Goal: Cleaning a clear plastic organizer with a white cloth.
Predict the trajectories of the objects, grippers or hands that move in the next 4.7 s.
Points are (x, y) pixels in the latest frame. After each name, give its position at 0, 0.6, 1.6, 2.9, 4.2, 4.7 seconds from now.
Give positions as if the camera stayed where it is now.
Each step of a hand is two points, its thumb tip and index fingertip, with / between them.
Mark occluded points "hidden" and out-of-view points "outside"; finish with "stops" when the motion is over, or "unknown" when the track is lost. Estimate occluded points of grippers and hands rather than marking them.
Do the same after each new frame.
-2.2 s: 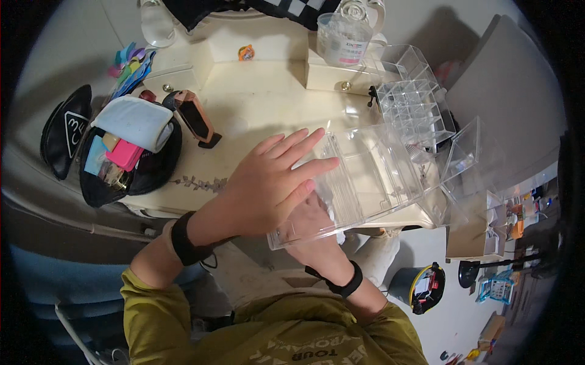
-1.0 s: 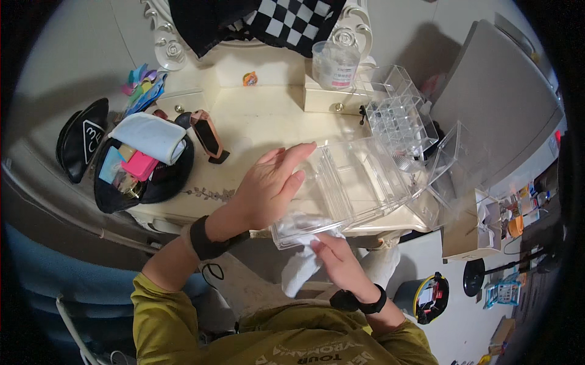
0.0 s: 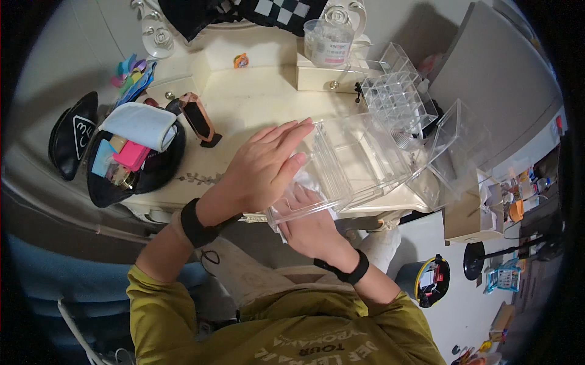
white cloth: (297, 193) (266, 238) (275, 229) (279, 241) (282, 247) (302, 257)
right hand: (280, 216)/(278, 197) (281, 208)/(265, 191) (282, 238)/(276, 191) (287, 263)/(276, 203) (275, 225)/(258, 194) (327, 276)/(295, 228)

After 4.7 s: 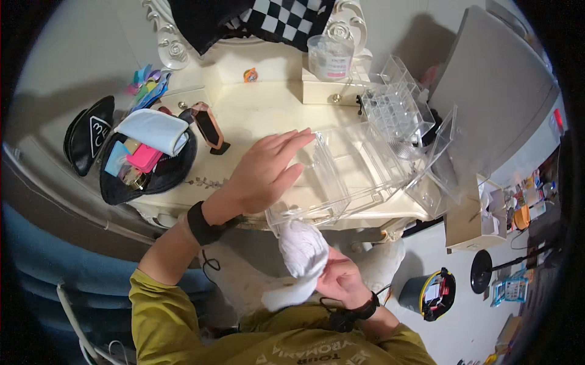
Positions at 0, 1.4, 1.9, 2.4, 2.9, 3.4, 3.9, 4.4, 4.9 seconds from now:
white cloth: (300, 261) (290, 218) (341, 232) (327, 183) (332, 213) (328, 194) (330, 212) stops
left hand: (292, 166)/(310, 133) (302, 180)/(310, 134) (298, 191)/(303, 135) unknown
right hand: (324, 281)/(294, 233) (289, 208)/(293, 186) (369, 212)/(349, 201) (336, 171)/(314, 149) (341, 247)/(329, 197) (334, 178)/(312, 158) (339, 243)/(331, 199) (327, 209)/(316, 170) (333, 189)/(313, 175)

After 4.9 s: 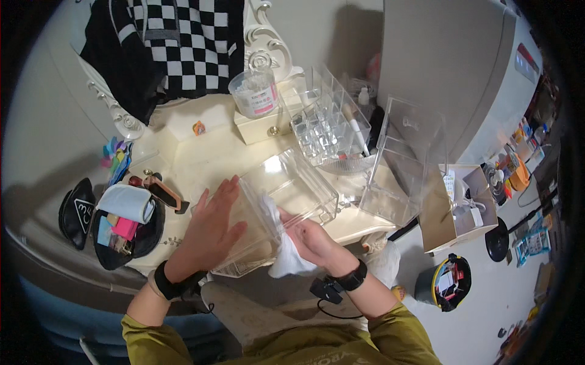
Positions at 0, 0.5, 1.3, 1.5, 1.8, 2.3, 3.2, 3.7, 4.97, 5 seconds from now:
white cloth: (284, 243) (297, 263) (258, 247) (255, 252) (254, 249) (258, 260) (267, 266) (268, 269) (304, 250) (304, 248)
right hand: (283, 224)/(265, 214) (298, 269)/(290, 237) (267, 255)/(258, 214) (268, 264)/(255, 219) (270, 253)/(258, 214) (270, 276)/(258, 219) (285, 298)/(271, 236) (294, 280)/(269, 235) (324, 276)/(308, 220) (322, 272)/(307, 217)

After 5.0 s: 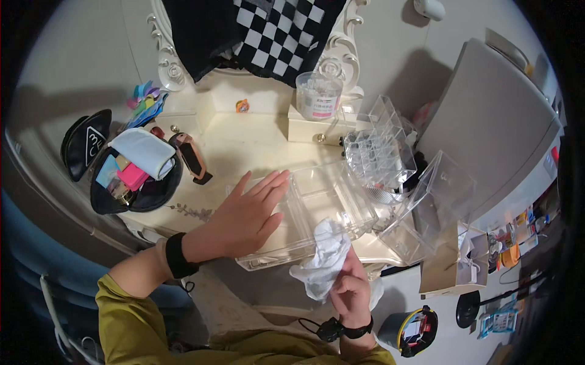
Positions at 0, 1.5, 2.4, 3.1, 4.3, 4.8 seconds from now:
clear plastic organizer frame: (300, 213) (306, 209) (303, 209) (302, 208) (298, 210) (290, 202)
white cloth: (324, 259) (312, 223) (359, 275) (297, 224) (291, 279) (310, 231)
left hand: (276, 213)/(284, 179) (287, 201)/(284, 170) (291, 198)/(288, 166) (288, 194)/(286, 164) (293, 234)/(286, 168) (258, 238)/(281, 179)
right hand: (336, 286)/(333, 230) (333, 198)/(313, 192) (319, 252)/(313, 229) (302, 217)/(290, 191) (305, 275)/(297, 260) (310, 225)/(320, 199)

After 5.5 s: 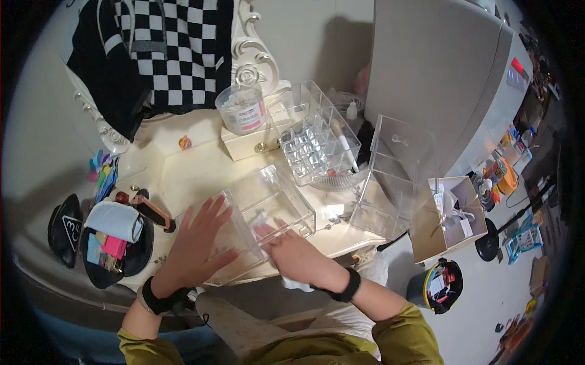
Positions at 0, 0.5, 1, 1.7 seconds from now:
white cloth: (279, 255) (273, 269) (271, 275) (248, 244)
right hand: (276, 254)/(260, 235) (261, 237)/(247, 216) (251, 246)/(243, 220) (258, 244)/(246, 219)

